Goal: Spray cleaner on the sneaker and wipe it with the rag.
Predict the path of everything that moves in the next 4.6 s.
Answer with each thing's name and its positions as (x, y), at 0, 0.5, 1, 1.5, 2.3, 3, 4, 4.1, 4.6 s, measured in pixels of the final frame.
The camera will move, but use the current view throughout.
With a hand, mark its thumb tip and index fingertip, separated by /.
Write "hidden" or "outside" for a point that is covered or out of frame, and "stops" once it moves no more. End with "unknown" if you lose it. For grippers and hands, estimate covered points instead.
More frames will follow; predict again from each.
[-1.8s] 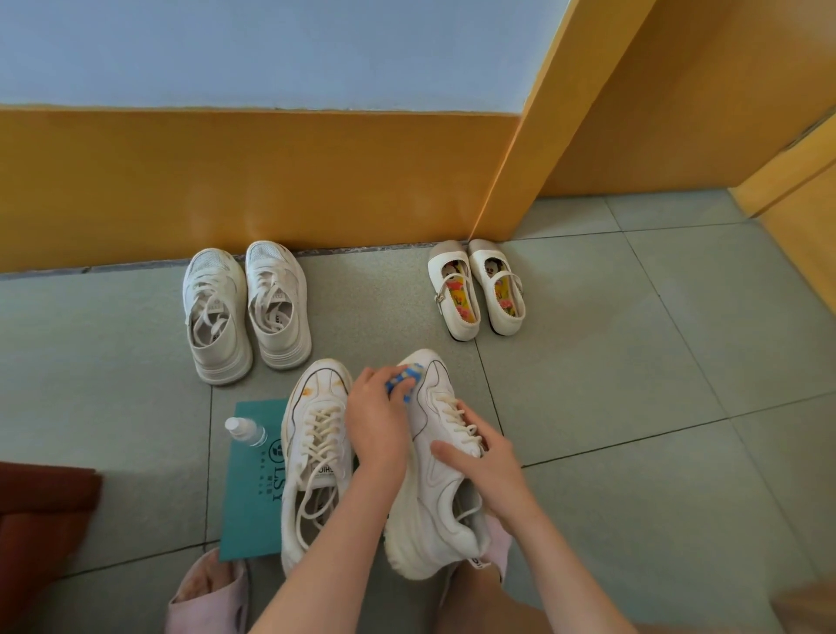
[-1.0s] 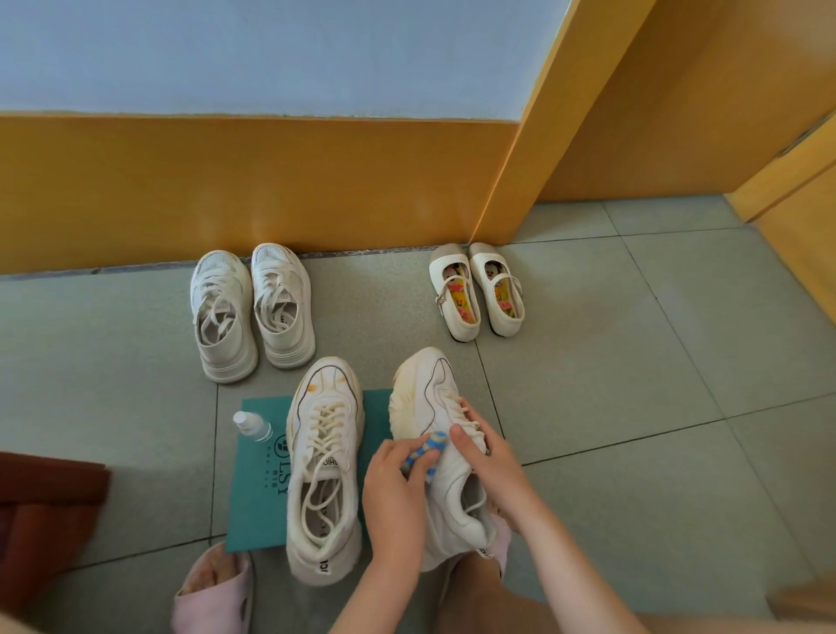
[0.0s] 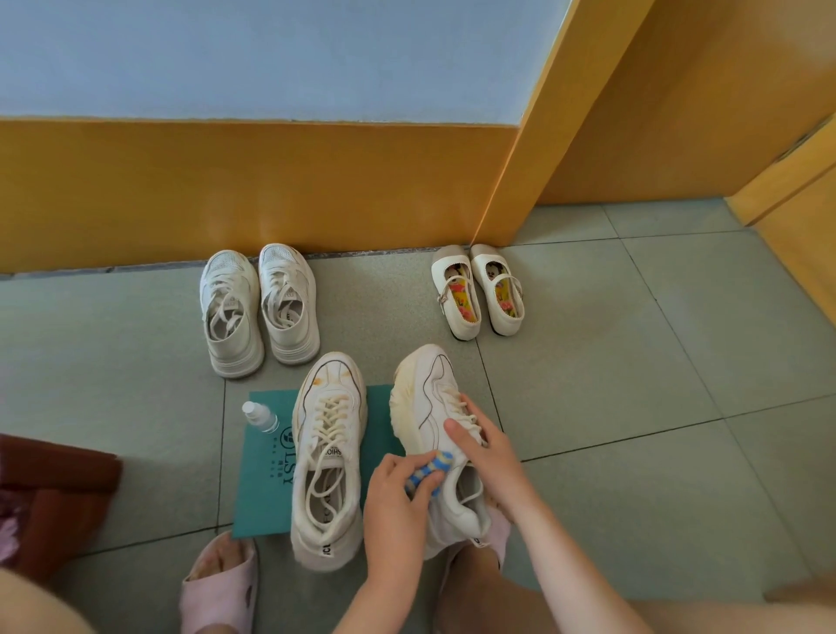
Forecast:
white chunky sneaker with black piping: (439, 448) (428, 448) (424, 454) (406, 458) (394, 458) stops
blue and white striped rag: (430, 472) (427, 502) (430, 554) (326, 432) (365, 379) (370, 366) (365, 391) (354, 367) (335, 381)
left hand: (439, 471)/(440, 455) (442, 501)/(441, 482) (448, 554)/(449, 529) (337, 418)/(327, 407) (318, 399)/(313, 384) (337, 449)/(292, 420) (335, 455)/(303, 421) stops
right hand: (444, 423)/(455, 394) (434, 420)/(449, 391) (428, 423)/(445, 392) (400, 423)/(429, 390) (352, 386)/(358, 344) (364, 369)/(360, 340) (381, 383)/(353, 378) (367, 358)/(343, 350) (350, 385)/(320, 379)

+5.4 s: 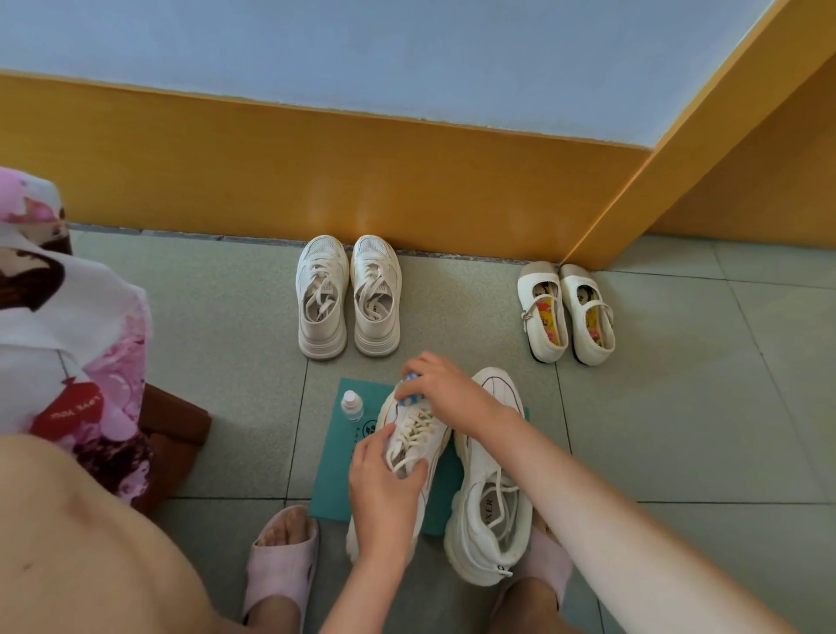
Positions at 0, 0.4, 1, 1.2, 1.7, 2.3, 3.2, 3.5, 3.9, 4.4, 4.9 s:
blue and white striped rag: (411, 390) (454, 361) (443, 364) (432, 365) (429, 387) (429, 429) (425, 470) (417, 470) (422, 469) (420, 526) (437, 403)
left hand: (422, 459)/(395, 420) (420, 459)/(394, 422) (420, 459)/(394, 421) (410, 456)/(386, 420) (398, 453)/(376, 420) stops
right hand: (428, 394)/(394, 388) (472, 364)/(435, 355) (460, 357)/(434, 351) (448, 364)/(424, 353) (444, 403)/(427, 371) (433, 440)/(434, 404) (437, 461)/(439, 439) (434, 459)/(425, 428) (402, 468)/(419, 433) (405, 509)/(414, 481) (429, 398)/(437, 380)

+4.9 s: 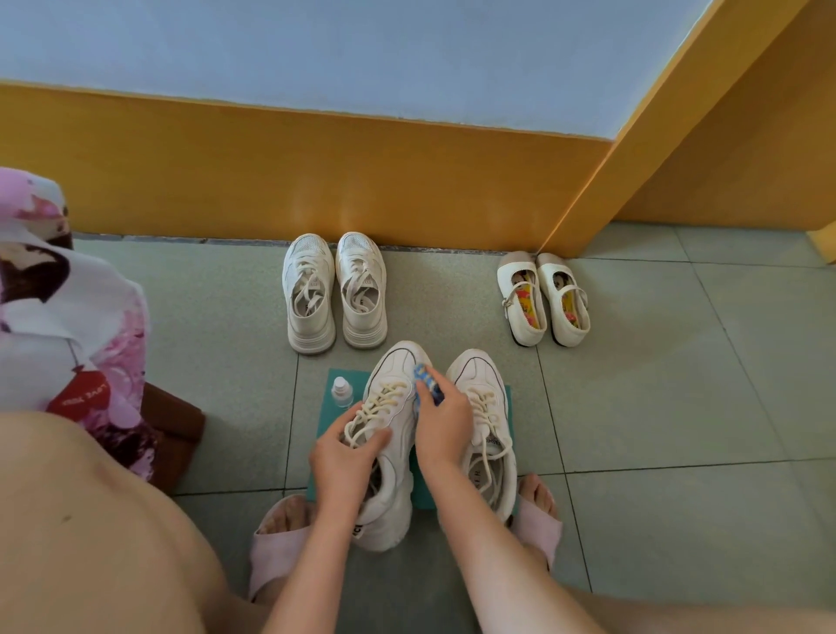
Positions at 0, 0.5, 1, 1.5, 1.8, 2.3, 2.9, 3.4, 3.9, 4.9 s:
white chunky sneaker with black piping: (387, 443) (392, 443) (399, 449) (384, 454) (385, 450) (404, 451) (421, 452) (424, 451) (410, 451) (408, 456)
blue and white striped rag: (427, 384) (413, 507) (445, 459) (322, 378) (317, 400) (356, 388) (419, 354) (404, 373) (383, 424) (372, 419)
left hand: (388, 430)/(366, 402) (394, 431)/(368, 405) (398, 412)/(363, 390) (308, 356)/(304, 346) (312, 379)/(302, 369) (357, 374)/(351, 359) (426, 352)/(430, 341) (406, 386)/(407, 370) (382, 432)/(385, 414) (380, 418)/(379, 400)
right hand: (419, 379)/(425, 362) (401, 503)/(407, 477) (440, 442)/(450, 420) (383, 383)/(408, 355) (370, 430)/(420, 375) (409, 448)/(430, 388) (423, 449)/(438, 387) (427, 449)/(434, 390) (419, 446)/(419, 393) (406, 449)/(416, 393)

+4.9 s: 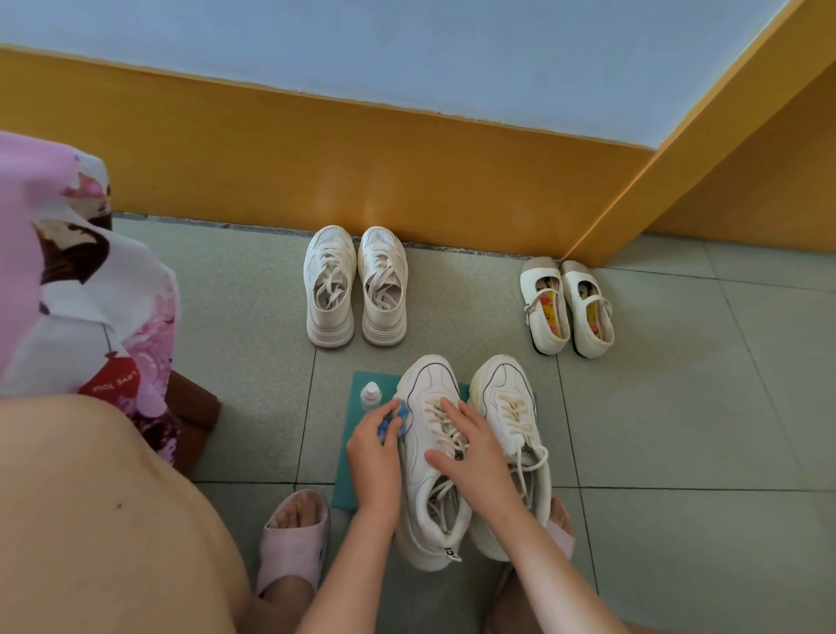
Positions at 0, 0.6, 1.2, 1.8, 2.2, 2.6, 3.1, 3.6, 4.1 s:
blue and white striped rag: (393, 420) (402, 451) (425, 426) (443, 436) (460, 483) (465, 540) (449, 625) outside outside
left hand: (401, 420)/(401, 401) (395, 442)/(397, 425) (403, 431)/(405, 415) (410, 417)/(412, 402) (419, 453)/(427, 437) (412, 491)/(422, 475) (412, 512)/(416, 498) (414, 532)/(418, 519) (412, 554)/(415, 548)
right hand: (428, 454)/(440, 397) (429, 454)/(439, 397) (428, 453)/(441, 396) (429, 451)/(440, 398) (430, 444)/(439, 397) (433, 444)/(439, 398) stops

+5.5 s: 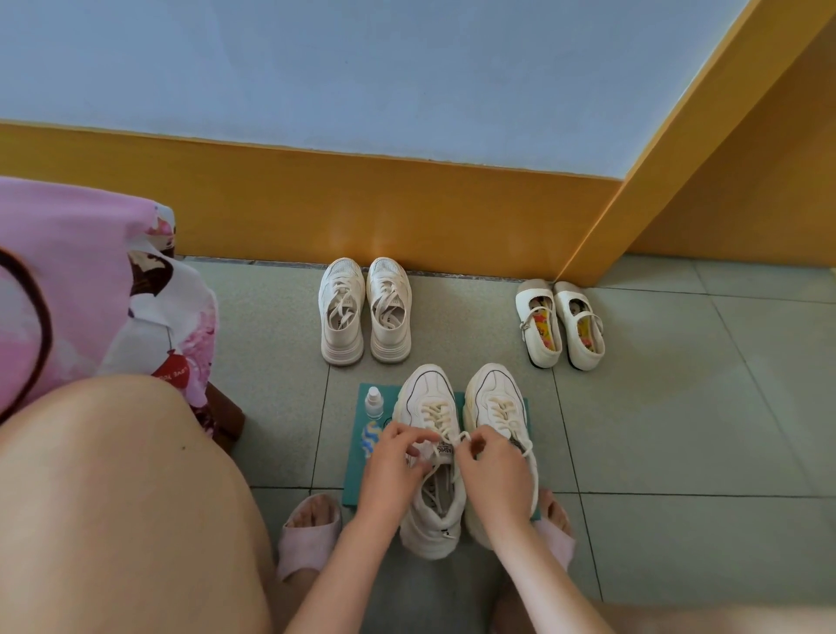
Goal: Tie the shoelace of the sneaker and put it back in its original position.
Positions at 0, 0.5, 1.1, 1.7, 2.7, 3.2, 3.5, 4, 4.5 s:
left hand: (432, 460)/(445, 438) (444, 427)/(442, 432) (452, 371)/(465, 358) (438, 392)/(452, 393) (450, 386)/(459, 383) (450, 380)/(457, 395) (452, 386)/(456, 393) (439, 380)/(441, 371) (435, 375)/(437, 368)
right hand: (464, 433)/(466, 444) (469, 396)/(480, 412) (450, 386)/(453, 392) (499, 321)/(500, 344) (470, 356)/(459, 362) (461, 386)/(457, 385) (471, 352)/(474, 361) (482, 355)/(484, 355) (447, 389)/(443, 398)

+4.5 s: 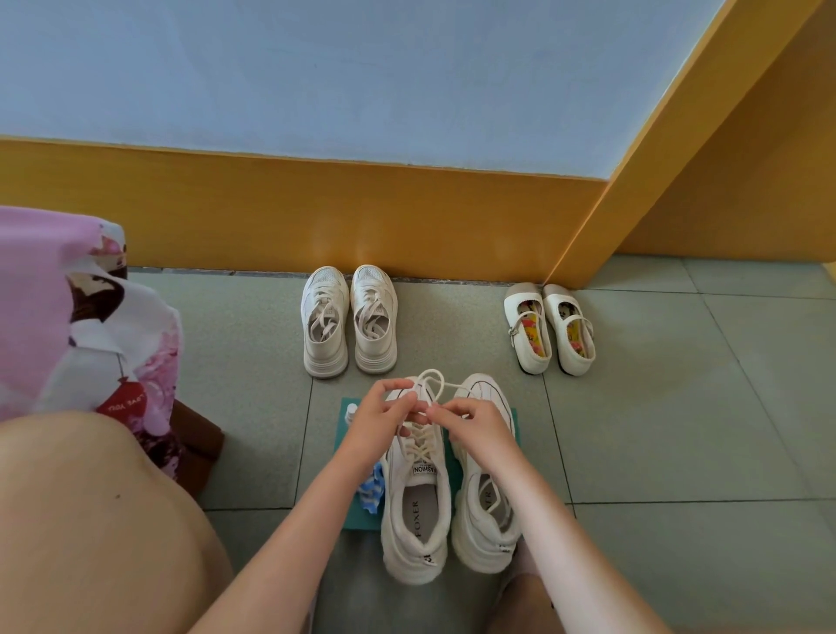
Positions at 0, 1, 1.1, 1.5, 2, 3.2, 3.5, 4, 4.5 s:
left hand: (414, 392)/(417, 384) (431, 405)/(440, 396) (443, 407)/(441, 395) (449, 402)/(447, 396) (425, 401)/(431, 404) (426, 418)/(428, 406) (419, 419)/(421, 409) (414, 414)/(423, 415) (386, 446)/(360, 436)
right hand: (427, 406)/(424, 415) (416, 348)/(413, 352) (413, 356)/(410, 360) (414, 334)/(409, 333) (429, 385)/(431, 400) (427, 415)/(419, 411) (456, 381)/(472, 391) (436, 429)/(433, 428) (454, 447)/(451, 425)

